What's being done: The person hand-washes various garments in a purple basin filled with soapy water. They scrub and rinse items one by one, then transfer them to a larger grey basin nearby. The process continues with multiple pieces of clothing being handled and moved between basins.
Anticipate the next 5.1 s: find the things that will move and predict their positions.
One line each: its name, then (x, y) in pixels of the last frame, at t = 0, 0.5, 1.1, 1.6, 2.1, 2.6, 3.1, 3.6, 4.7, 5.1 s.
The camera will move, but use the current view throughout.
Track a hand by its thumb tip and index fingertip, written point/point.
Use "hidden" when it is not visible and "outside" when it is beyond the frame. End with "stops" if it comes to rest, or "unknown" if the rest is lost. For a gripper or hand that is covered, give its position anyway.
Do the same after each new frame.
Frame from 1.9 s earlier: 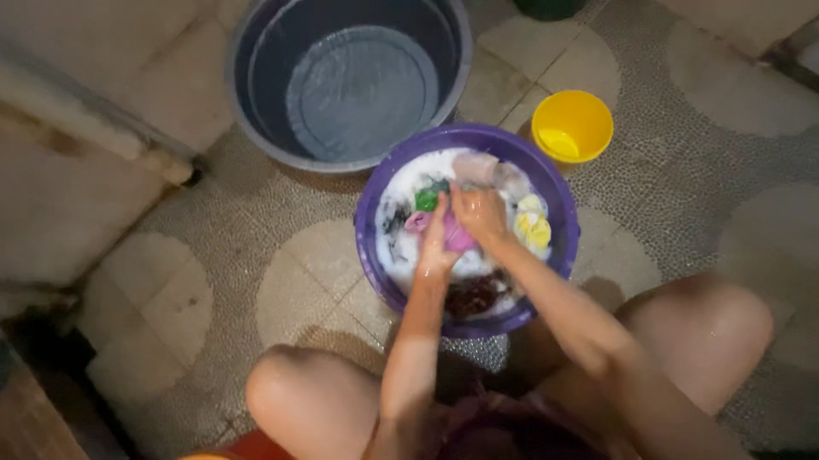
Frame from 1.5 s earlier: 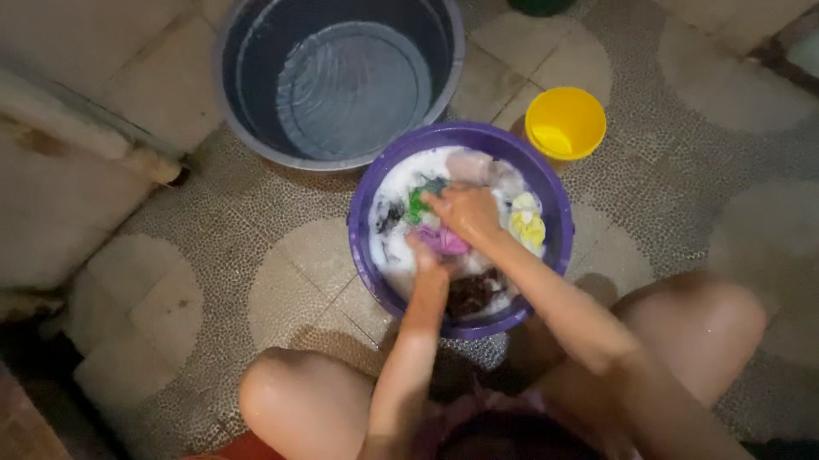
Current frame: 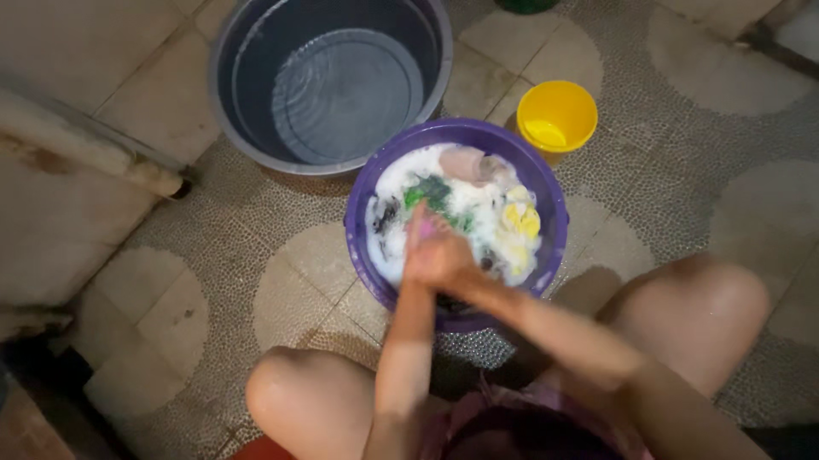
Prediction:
left hand: (425, 203)/(443, 198) (404, 227)/(425, 217) (408, 209)/(425, 202) (417, 212)/(424, 197) (410, 198)/(435, 191) (395, 246)/(427, 231) (412, 207)/(429, 210) (419, 200)/(434, 205) (403, 213)/(422, 225) (424, 224)/(426, 203)
right hand: (416, 230)/(429, 243) (434, 247)/(438, 233) (424, 218)/(426, 221) (399, 267)/(401, 266) (417, 193)/(429, 203) (432, 267)/(439, 265) (410, 281)/(413, 275) (417, 215)/(427, 228) (428, 226)/(430, 227) (415, 233)/(423, 227)

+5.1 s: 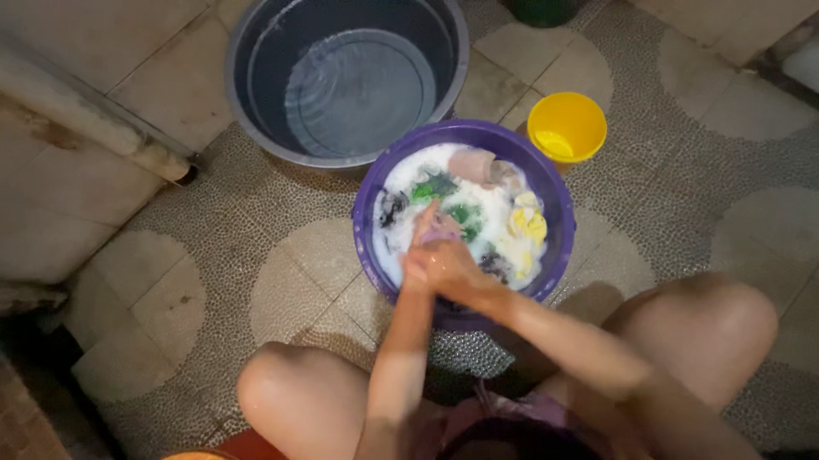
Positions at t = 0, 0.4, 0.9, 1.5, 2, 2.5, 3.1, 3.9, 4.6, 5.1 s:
pink garment: (442, 235) (447, 235) (449, 223) (451, 176) (470, 180) (428, 204) (455, 226) (467, 249) (459, 245) (429, 225)
left hand: (437, 220)/(440, 201) (432, 213)/(445, 208) (428, 207)/(449, 202) (376, 183)/(393, 175) (486, 204)/(460, 178) (428, 155)/(425, 159) (425, 198)/(432, 197) (437, 224)/(437, 218) (448, 198)/(458, 203) (410, 210)/(402, 193)
right hand: (430, 227)/(438, 221) (431, 211)/(439, 215) (461, 189)/(463, 201) (552, 131)/(542, 126) (480, 130)/(474, 127) (458, 237)/(457, 230) (497, 217)/(501, 224) (456, 229)/(454, 234) (437, 189)/(445, 200) (430, 250)/(450, 234)

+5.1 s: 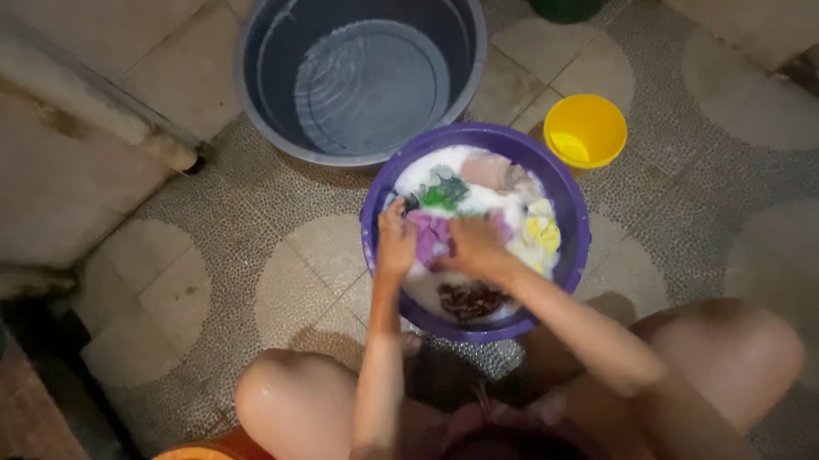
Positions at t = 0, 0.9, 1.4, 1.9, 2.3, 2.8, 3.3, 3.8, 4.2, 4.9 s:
pink garment: (434, 235) (447, 246) (455, 243) (451, 249) (447, 255) (465, 269) (442, 258) (448, 261) (456, 265) (450, 255)
left hand: (415, 219)/(406, 201) (429, 209)/(453, 201) (442, 213)/(453, 206) (411, 252)/(446, 242) (412, 234)/(446, 232) (454, 219)/(467, 215) (413, 229)/(441, 218) (404, 238)/(425, 224) (435, 207)/(455, 209) (418, 226)/(450, 216)
right hand: (434, 261)/(455, 245) (436, 280)/(440, 269) (445, 217)/(449, 225) (441, 266)/(447, 258) (434, 260)/(445, 238) (448, 214)/(453, 222) (444, 239)/(456, 230) (442, 257)/(445, 243) (429, 286)/(438, 266) (447, 226)/(458, 231)

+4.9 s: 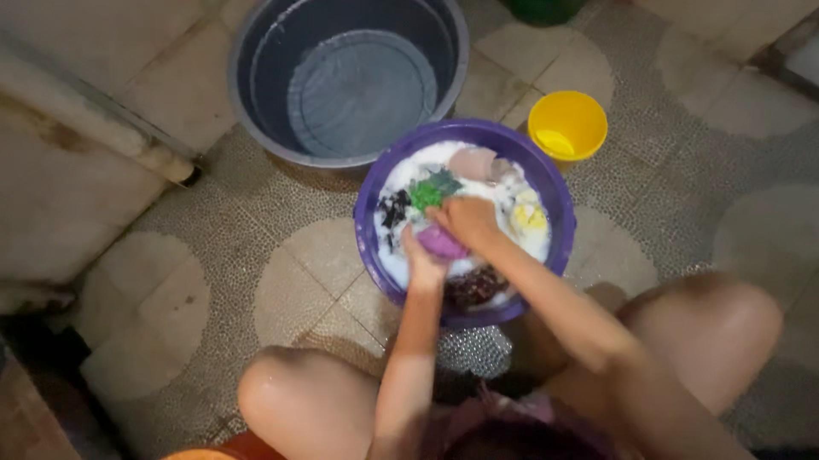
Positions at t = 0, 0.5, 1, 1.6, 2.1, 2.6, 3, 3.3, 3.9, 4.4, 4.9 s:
pink garment: (442, 241) (444, 246) (450, 255) (477, 265) (469, 238) (453, 211) (340, 147) (320, 112) stops
black garment: (393, 210) (393, 210) (393, 210) (393, 210) (393, 210) (393, 210) (402, 217) (411, 221) (455, 133) (466, 209) (468, 207)
left hand: (413, 223)/(443, 213) (408, 236)/(427, 228) (418, 231)/(458, 239) (482, 235)/(488, 224) (489, 234)/(486, 235) (465, 224)/(454, 212) (383, 140)/(360, 128) (408, 225)/(411, 198) (405, 130)/(403, 114) (402, 167)/(394, 176) (409, 169)/(414, 179)
right hand: (440, 221)/(451, 227) (438, 253)/(443, 246) (454, 261)/(453, 234) (471, 206)/(449, 212) (431, 187)/(446, 217) (473, 179)/(461, 192) (411, 245)/(396, 231) (431, 206)/(429, 206) (535, 45)/(529, 27) (509, 160)/(504, 152) (519, 156)/(507, 167)

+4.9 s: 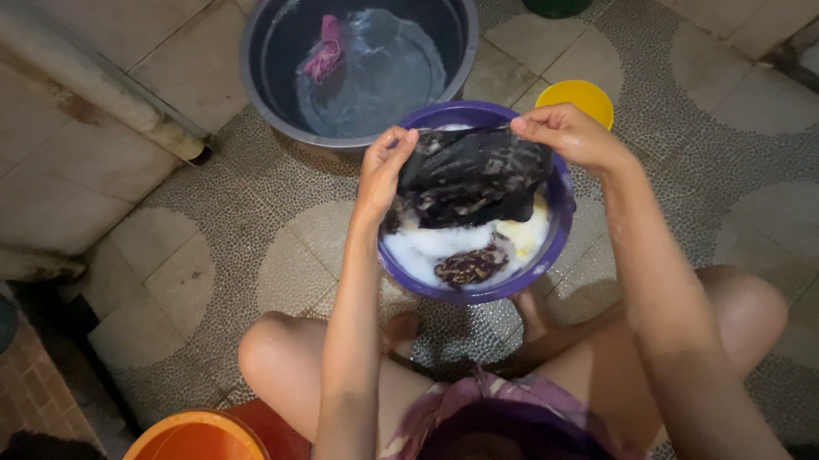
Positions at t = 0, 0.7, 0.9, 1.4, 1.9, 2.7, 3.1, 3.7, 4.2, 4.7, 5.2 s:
black garment: (467, 176) (459, 199) (440, 195) (445, 186) (462, 217) (455, 167) (448, 207) (442, 224) (449, 195) (446, 201) (458, 196)
left hand: (411, 136)/(415, 146) (436, 158)/(441, 144) (463, 158)/(466, 150) (403, 185)/(400, 148) (437, 173)/(436, 173) (393, 146)/(397, 154) (443, 225)/(432, 229) (439, 222)/(425, 223) (445, 187)/(449, 178) (451, 191)/(454, 185) (429, 184)/(440, 187)
right hand: (518, 126)/(507, 138) (489, 216)/(472, 198) (469, 239)/(465, 234) (484, 176)/(493, 176) (484, 204)/(481, 201) (517, 115)/(509, 127) (461, 233)/(472, 223) (450, 203)/(457, 198) (438, 194)/(441, 199) (451, 172)/(455, 186) (483, 144)/(475, 165)

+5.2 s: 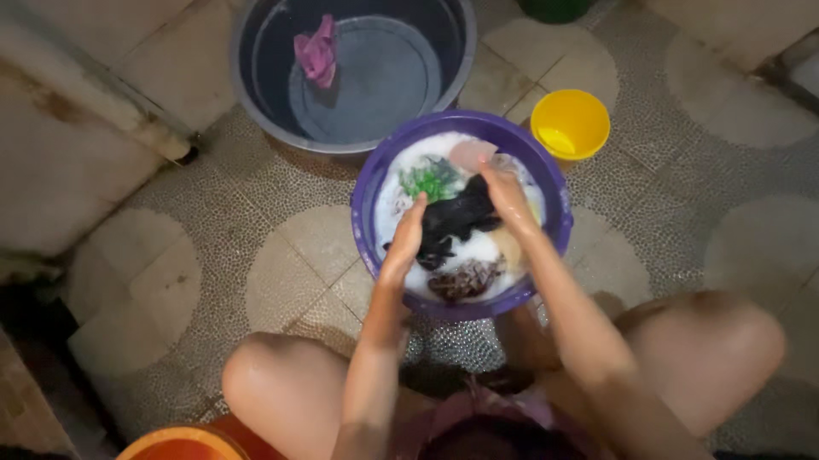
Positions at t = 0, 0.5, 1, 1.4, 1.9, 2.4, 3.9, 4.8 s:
black garment: (454, 218) (434, 264) (452, 219) (432, 224) (460, 228) (411, 235) (449, 229) (442, 243)
left hand: (424, 206)/(435, 207) (430, 236)/(416, 237) (419, 209)/(423, 211) (445, 208)/(453, 204) (437, 210)/(446, 211) (403, 208)/(409, 201) (476, 213)/(482, 237) (432, 229)/(415, 214)
right hand: (479, 167)/(471, 187) (438, 254)/(447, 244) (474, 187)/(474, 187) (437, 211)/(447, 215) (463, 167)/(471, 180) (417, 275)/(423, 260) (457, 196)/(448, 207) (428, 253)/(433, 242)

